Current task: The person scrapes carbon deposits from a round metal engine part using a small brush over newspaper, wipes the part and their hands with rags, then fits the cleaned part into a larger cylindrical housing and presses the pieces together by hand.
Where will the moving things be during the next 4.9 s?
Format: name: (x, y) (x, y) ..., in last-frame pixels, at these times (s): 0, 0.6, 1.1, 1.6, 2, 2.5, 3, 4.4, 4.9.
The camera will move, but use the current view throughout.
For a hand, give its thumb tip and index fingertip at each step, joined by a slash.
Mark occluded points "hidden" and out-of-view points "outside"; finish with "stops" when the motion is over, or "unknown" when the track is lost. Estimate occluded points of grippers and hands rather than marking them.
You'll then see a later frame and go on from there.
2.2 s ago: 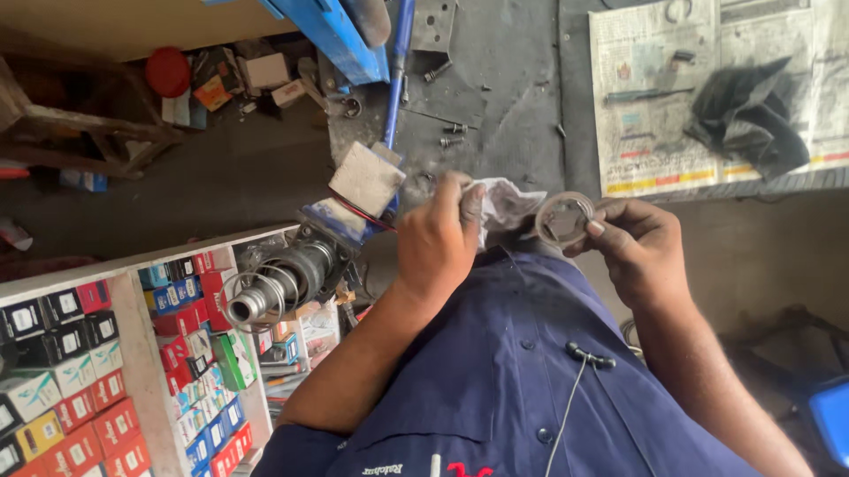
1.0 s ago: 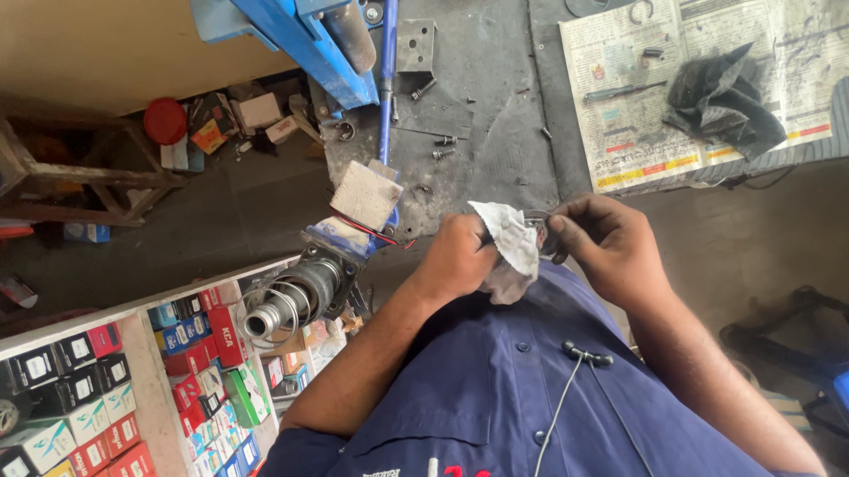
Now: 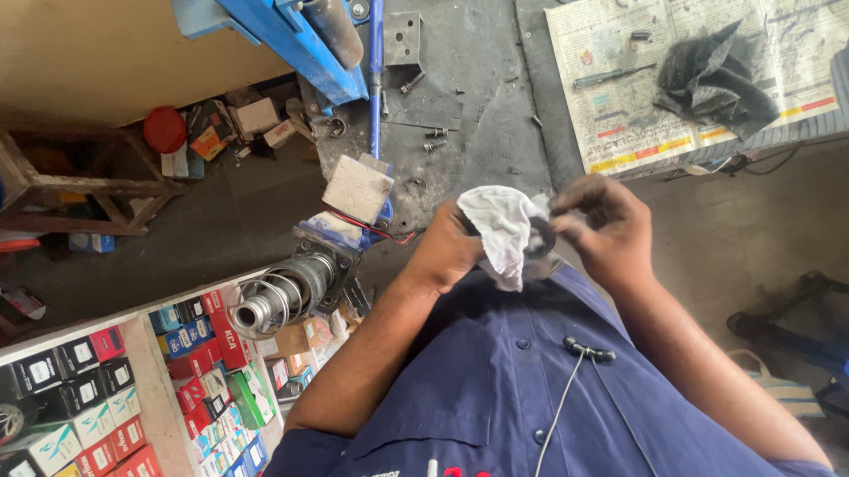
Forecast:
metal ring with hexagonal hole: (537, 237) (519, 223) hidden hidden hidden hidden hidden hidden hidden
white rag: (501, 228) (530, 227) (516, 219) (519, 229) (503, 220) (512, 222) (530, 211) (519, 192) (549, 219)
left hand: (517, 231)/(524, 207) (502, 228)/(502, 205) (509, 227)/(505, 202) (516, 216)/(508, 200) (517, 219)/(498, 194) (528, 229)/(503, 195) (509, 215)/(503, 206) (508, 199)/(506, 177) (524, 216)/(524, 204)
right hand: (552, 220)/(552, 200) (606, 216)/(578, 214) (538, 237)/(539, 212) (546, 231)/(538, 214) (529, 223)/(514, 204) (548, 213)/(527, 211) (551, 189)/(527, 196) (550, 177)/(543, 162) (562, 175)/(548, 190)

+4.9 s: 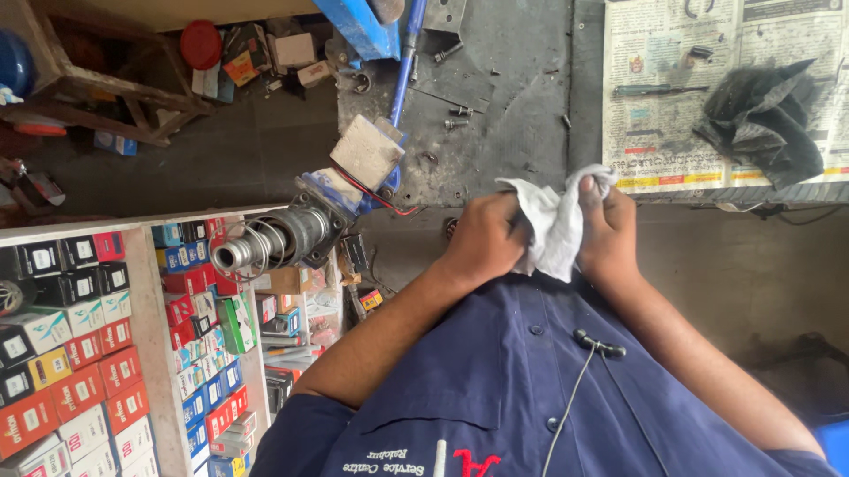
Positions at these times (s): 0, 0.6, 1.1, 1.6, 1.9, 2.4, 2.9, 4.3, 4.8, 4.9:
metal ring with hexagonal hole: hidden hidden hidden hidden hidden (529, 179) (598, 188) (476, 163) stops
white rag: (554, 221) (545, 210) (541, 212) (538, 205) (543, 223) (515, 198) (513, 179) (526, 55) stops
left hand: (530, 213)/(533, 201) (532, 204)/(535, 188) (528, 217)/(530, 195) (525, 211)/(524, 190) (525, 215)/(528, 198) (505, 201)/(502, 184) (500, 182)/(497, 148) (475, 192)/(463, 154) (494, 193)/(500, 169) (508, 195)/(515, 171)
right hand: (580, 180)/(563, 192) (565, 184)/(558, 188) (560, 190)/(562, 187) (558, 192)/(553, 186) (564, 196)/(564, 201) (563, 235)/(571, 191) (600, 185)/(605, 173) (530, 219)/(524, 199) (557, 217)/(553, 201) (568, 213)/(564, 196)

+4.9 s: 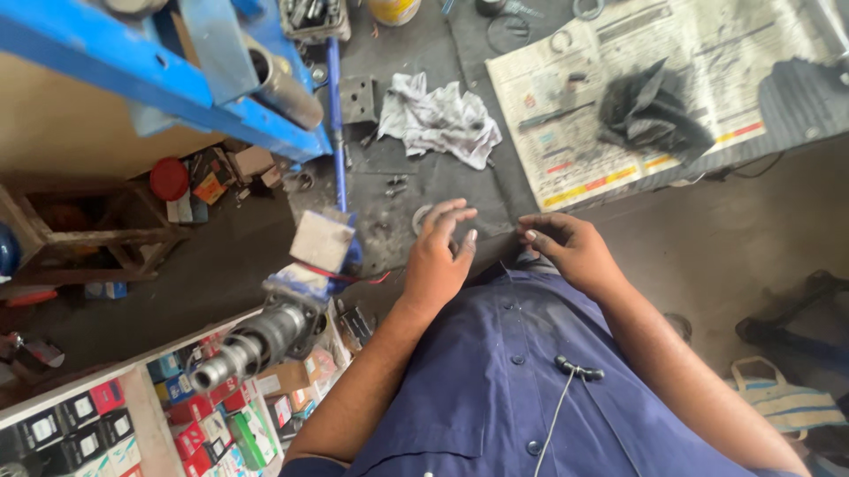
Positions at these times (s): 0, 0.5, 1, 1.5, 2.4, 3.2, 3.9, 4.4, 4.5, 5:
small metal pin: (577, 77) (577, 77) (577, 77) (577, 77) (567, 84) (566, 132) (475, 232) (467, 245) hidden hidden
small metal pin: hidden outside outside outside outside (598, 102) (490, 222) (494, 236) (507, 225) (527, 206)
left hand: (471, 237)/(470, 214) (529, 197)/(532, 182) (505, 193)/(510, 181) (516, 196)/(522, 184) (553, 99)/(554, 76) (570, 144)/(562, 132) (490, 238)/(480, 218) (478, 242)/(475, 231) (483, 226)/(476, 217) (489, 170)/(484, 151)
right hand: (532, 236)/(524, 222) (582, 179)/(572, 167) (595, 145)/(583, 139) (591, 132)/(581, 132) (595, 4)/outside (599, 114)/(596, 102) (511, 221)/(507, 208) (514, 237)/(517, 224) (521, 232)/(527, 219) (534, 214)/(540, 202)

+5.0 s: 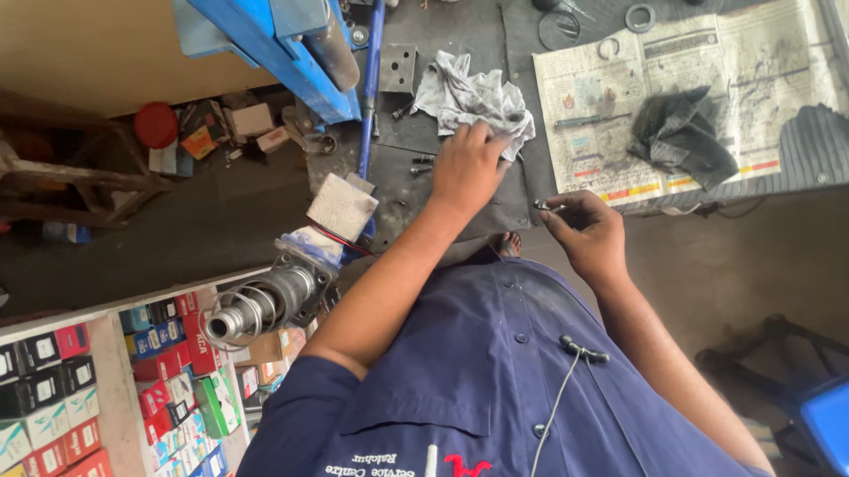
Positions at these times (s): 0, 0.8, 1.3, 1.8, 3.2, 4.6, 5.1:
white rag: (474, 102) (479, 151) (476, 146) (422, 83) stops
small metal pin: (541, 205) hidden hidden (619, 158) (605, 126) stops
blue toothbrush: hidden hidden hidden outside (586, 141) (599, 138) (605, 131)
left hand: (505, 166)/(504, 146) (515, 189)/(519, 172) (517, 191)/(512, 183) (511, 14)/outside (551, 199)/(573, 150) (568, 194)/(578, 149) (571, 186)/(583, 142)
right hand: (542, 216)/(550, 206) (528, 196)/(533, 187) (525, 207)/(530, 198) (623, 168)/(633, 157) (607, 136)/(615, 130) stops

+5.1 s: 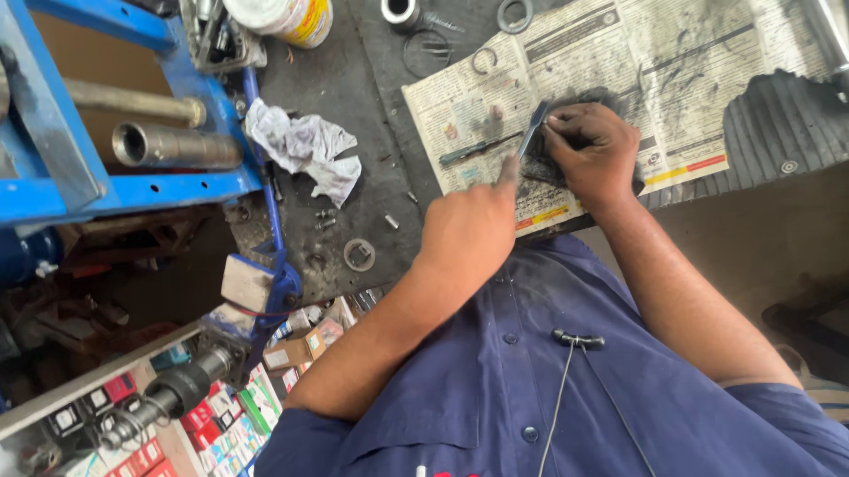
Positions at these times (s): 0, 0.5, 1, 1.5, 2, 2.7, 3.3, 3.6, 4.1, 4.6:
small metal pin: (547, 119) (547, 120) (539, 125) (540, 122) (537, 124) (556, 117) (545, 130) (439, 201) (374, 212) (374, 212)
blue toothbrush: (528, 136) (527, 144) (486, 85) (534, 68) (521, 65) (511, 140) (391, 145) (348, 193) (369, 226) (362, 194)
left hand: (497, 206)/(505, 154) (496, 216)/(505, 163) (510, 138)/(508, 125) (536, 120)/(537, 122) (504, 111)/(524, 118) (483, 172)/(493, 135) (389, 189)/(383, 165) (355, 234)/(350, 212) (360, 263)/(360, 243) (382, 226)/(381, 215)
right hand: (551, 128)/(557, 124) (549, 129)/(554, 125) (550, 135)/(558, 131) (544, 134)/(549, 115) (545, 132)/(551, 115) (561, 120)/(566, 107) (561, 127)/(567, 116) (477, 194)/(472, 181) (427, 205)/(421, 184) (450, 205)/(450, 189)

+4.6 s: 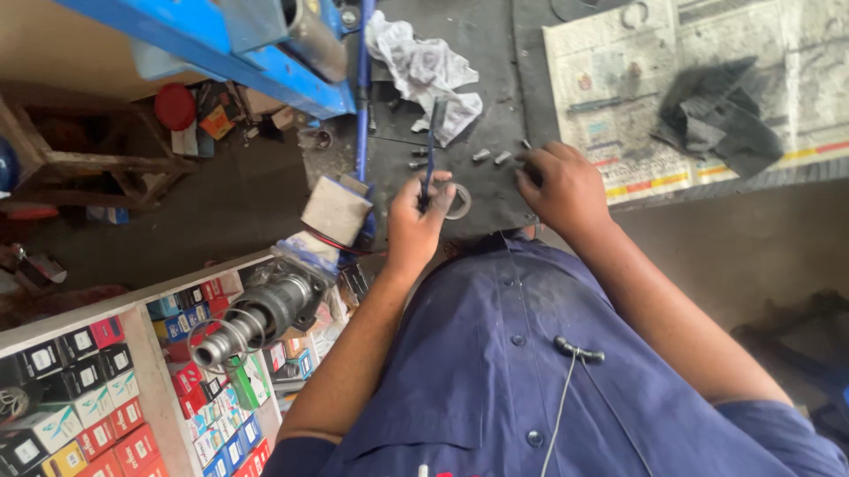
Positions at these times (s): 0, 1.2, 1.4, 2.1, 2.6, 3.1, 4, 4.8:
small metal pin: (503, 158) (699, 85) (708, 78) (698, 75) (710, 75) (716, 75) hidden hidden
blue toothbrush: (431, 148) (646, 67) (622, 96) (630, 109) (643, 100) (655, 97) (660, 98) (654, 104)
left hand: (448, 185)/(445, 175) (621, 107)/(628, 85) (596, 132)/(608, 89) (584, 171)/(615, 118) (597, 164)/(627, 112) (604, 164)/(638, 107) (598, 169)/(641, 112) (591, 174)/(633, 120)
right hand: (518, 174)/(521, 157) (648, 114)/(657, 98) (650, 103)/(652, 89) (646, 105)/(648, 90) (656, 95)/(652, 86) (662, 92)/(658, 92) (666, 98)/(660, 99) (674, 93)/(668, 96)

